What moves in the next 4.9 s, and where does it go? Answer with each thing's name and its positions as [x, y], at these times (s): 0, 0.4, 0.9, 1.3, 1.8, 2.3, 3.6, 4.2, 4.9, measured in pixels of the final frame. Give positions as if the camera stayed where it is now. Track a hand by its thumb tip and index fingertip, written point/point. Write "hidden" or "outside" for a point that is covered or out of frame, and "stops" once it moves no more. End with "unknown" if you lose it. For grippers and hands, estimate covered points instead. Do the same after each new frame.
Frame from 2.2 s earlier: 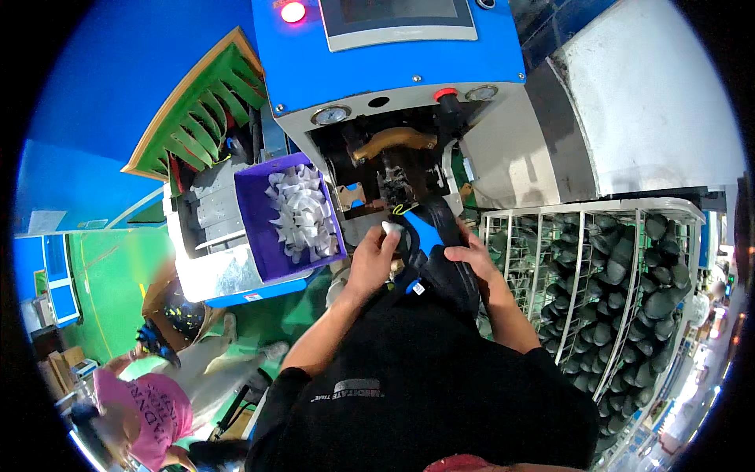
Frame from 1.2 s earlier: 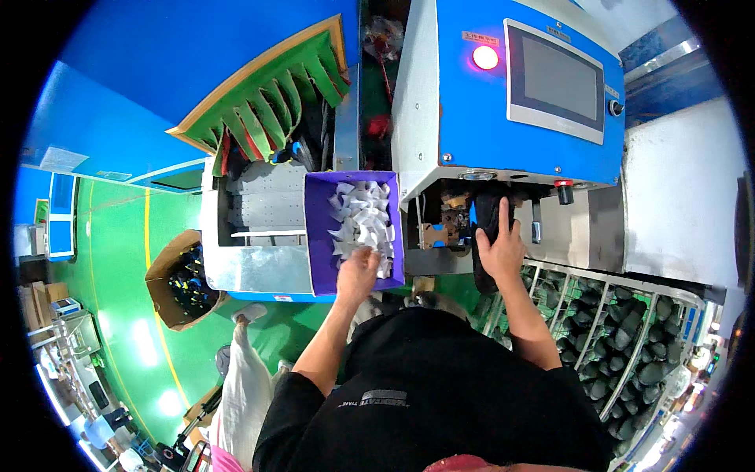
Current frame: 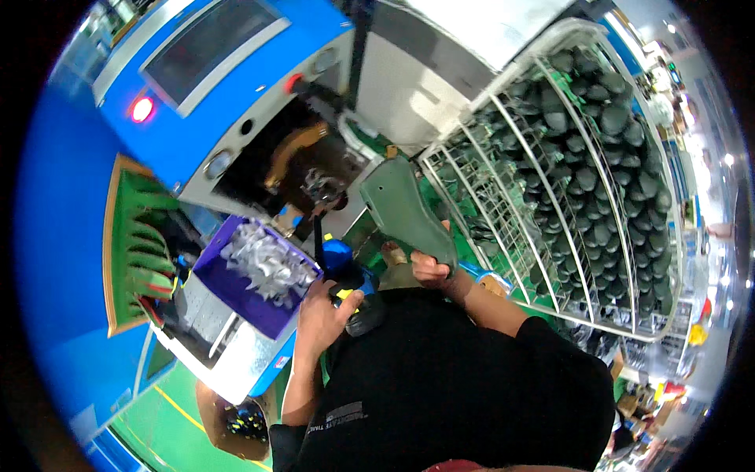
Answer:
black and blue shoe: [350, 283] [406, 235] [443, 222] [411, 261] [411, 402] [444, 467] hidden hidden hidden
green shoe last: [407, 212] [469, 207] [526, 213] hidden hidden hidden hidden hidden hidden
black and blue shoe: hidden hidden hidden hidden hidden hidden hidden [174, 315] [171, 271]
left hand: [358, 293]/[332, 283] [423, 259]/[398, 251] [448, 236]/[430, 239] [415, 266]/[412, 277] [412, 401]/[414, 395] [433, 454]/[439, 454] [462, 451]/[462, 450] [314, 379]/[314, 374] [216, 247]/[201, 269]
right hand: [441, 227]/[414, 237] [488, 231]/[467, 238] [534, 227]/[529, 222] [544, 201]/[542, 197] [419, 180]/[424, 191] [378, 308]/[383, 305] [396, 315]/[385, 304] [282, 189]/[267, 177] [234, 161]/[218, 124]

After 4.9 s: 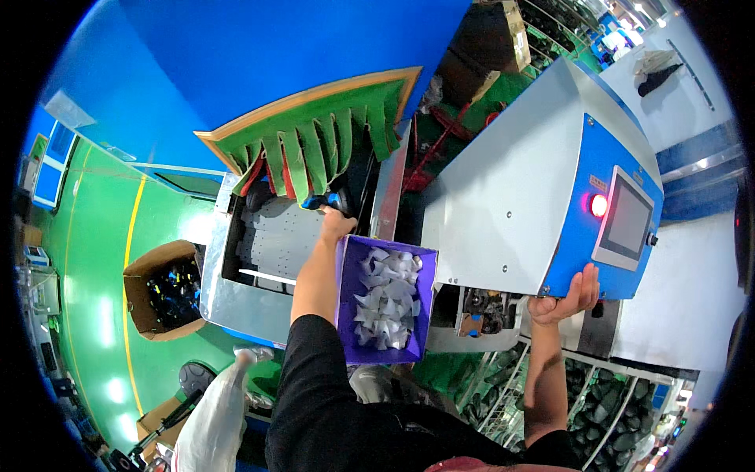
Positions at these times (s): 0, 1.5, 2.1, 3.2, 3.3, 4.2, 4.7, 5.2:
black and blue shoe: [330, 201] [559, 406] [538, 350] [495, 394] [485, 406] [470, 401] [464, 397] [318, 336]
green shoe last: hidden [510, 373] hidden [508, 336] [508, 336] [528, 423] hidden hidden
left hand: [356, 219]/[319, 206] [487, 366]/[481, 367] [438, 354]/[432, 348] [469, 358]/[471, 378] [467, 365]/[470, 380] [485, 407]/[460, 397] [483, 409]/[460, 406] [297, 396]/[294, 380]
right hand: [552, 298]/[577, 270] [540, 388]/[522, 365] [522, 337]/[549, 310] [464, 408]/[502, 382] [469, 418]/[501, 385] [508, 434]/[507, 429] [548, 424]/[551, 417] [531, 382]/[528, 380]

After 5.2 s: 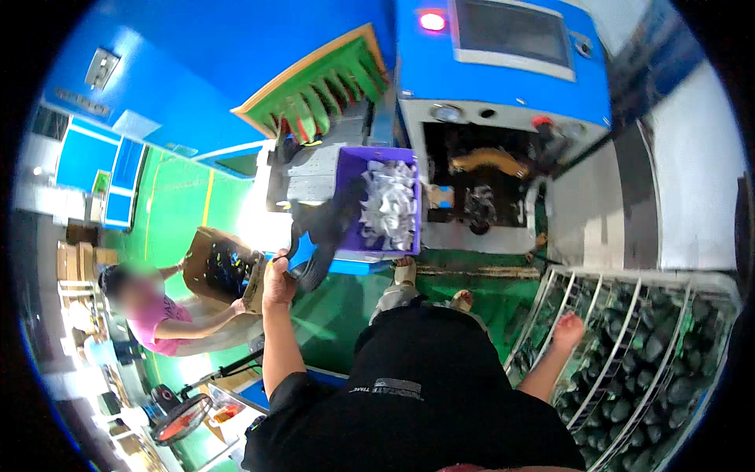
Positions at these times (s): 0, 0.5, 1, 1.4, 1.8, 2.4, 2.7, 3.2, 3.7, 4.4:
black and blue shoe: [321, 230] [285, 236] stops
black and blue shoe: [287, 145] [287, 145] [310, 155] [298, 190] [437, 235] [532, 272] [516, 257] [509, 214] [491, 200] [496, 215]
green shoe last: hidden hidden hidden [291, 183] [413, 235] [517, 245] [485, 251] hidden hidden hidden
left hand: [285, 261]/[288, 254] [309, 210]/[294, 191] [321, 175]/[313, 183] [307, 243]/[328, 229] [436, 294]/[431, 256] [484, 303]/[471, 308] [473, 222]/[480, 238] [440, 227]/[428, 236] [400, 217]/[397, 231] [439, 218]/[450, 239]
right hand: [579, 316]/[574, 313] [449, 115]/[462, 83] [439, 125]/[461, 91] [428, 129]/[450, 95] [457, 234]/[442, 224] [547, 270]/[526, 260] [514, 278]/[519, 245] [508, 223]/[542, 195] [493, 196]/[517, 162] [482, 250]/[518, 225]

